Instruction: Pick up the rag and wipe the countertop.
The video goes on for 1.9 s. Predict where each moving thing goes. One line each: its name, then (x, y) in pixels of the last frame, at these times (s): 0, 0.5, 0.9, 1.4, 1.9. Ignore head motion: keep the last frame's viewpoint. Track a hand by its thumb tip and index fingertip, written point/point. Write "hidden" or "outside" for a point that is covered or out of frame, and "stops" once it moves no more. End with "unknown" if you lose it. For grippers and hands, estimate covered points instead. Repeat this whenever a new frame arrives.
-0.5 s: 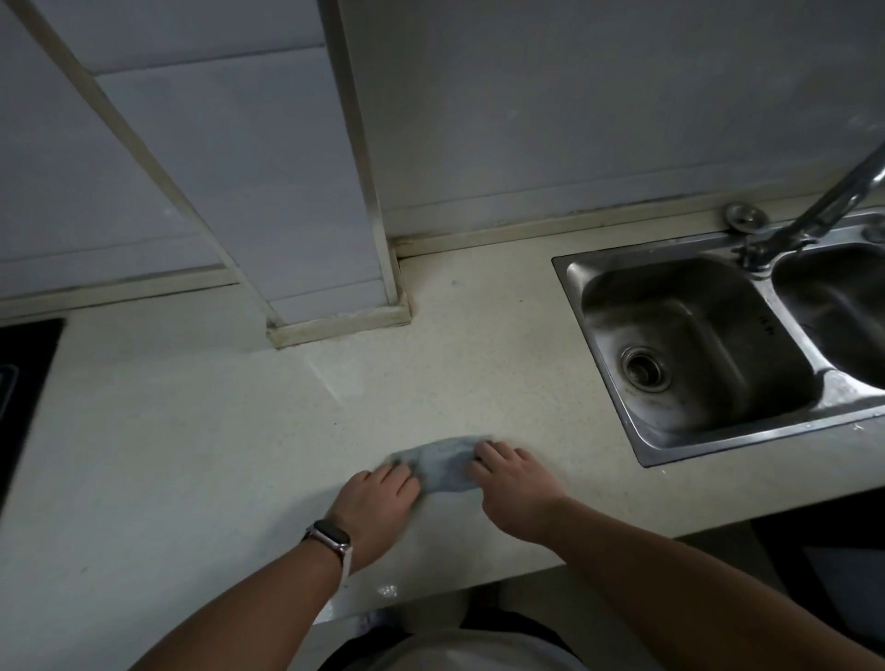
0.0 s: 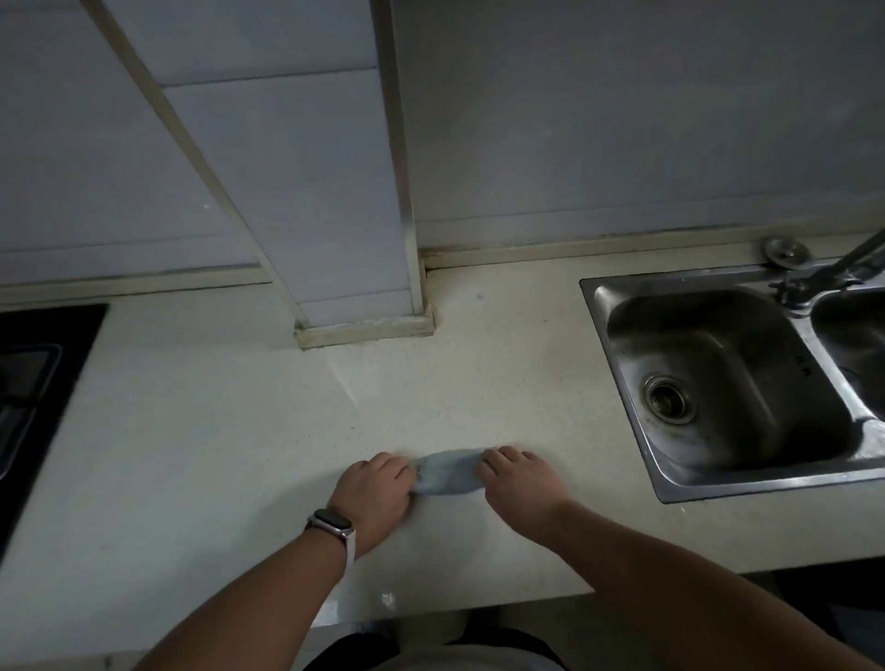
gray-blue rag: (448, 472) (296, 426) (201, 390) (209, 318) (233, 309)
left hand: (398, 499)/(404, 498) (242, 448)/(258, 434) (163, 404)/(167, 392) (167, 315)/(172, 324) (201, 305)/(186, 317)
right hand: (489, 478)/(476, 459) (345, 444)/(343, 424) (234, 386)/(238, 385) (244, 311)/(252, 306) (269, 304)/(280, 298)

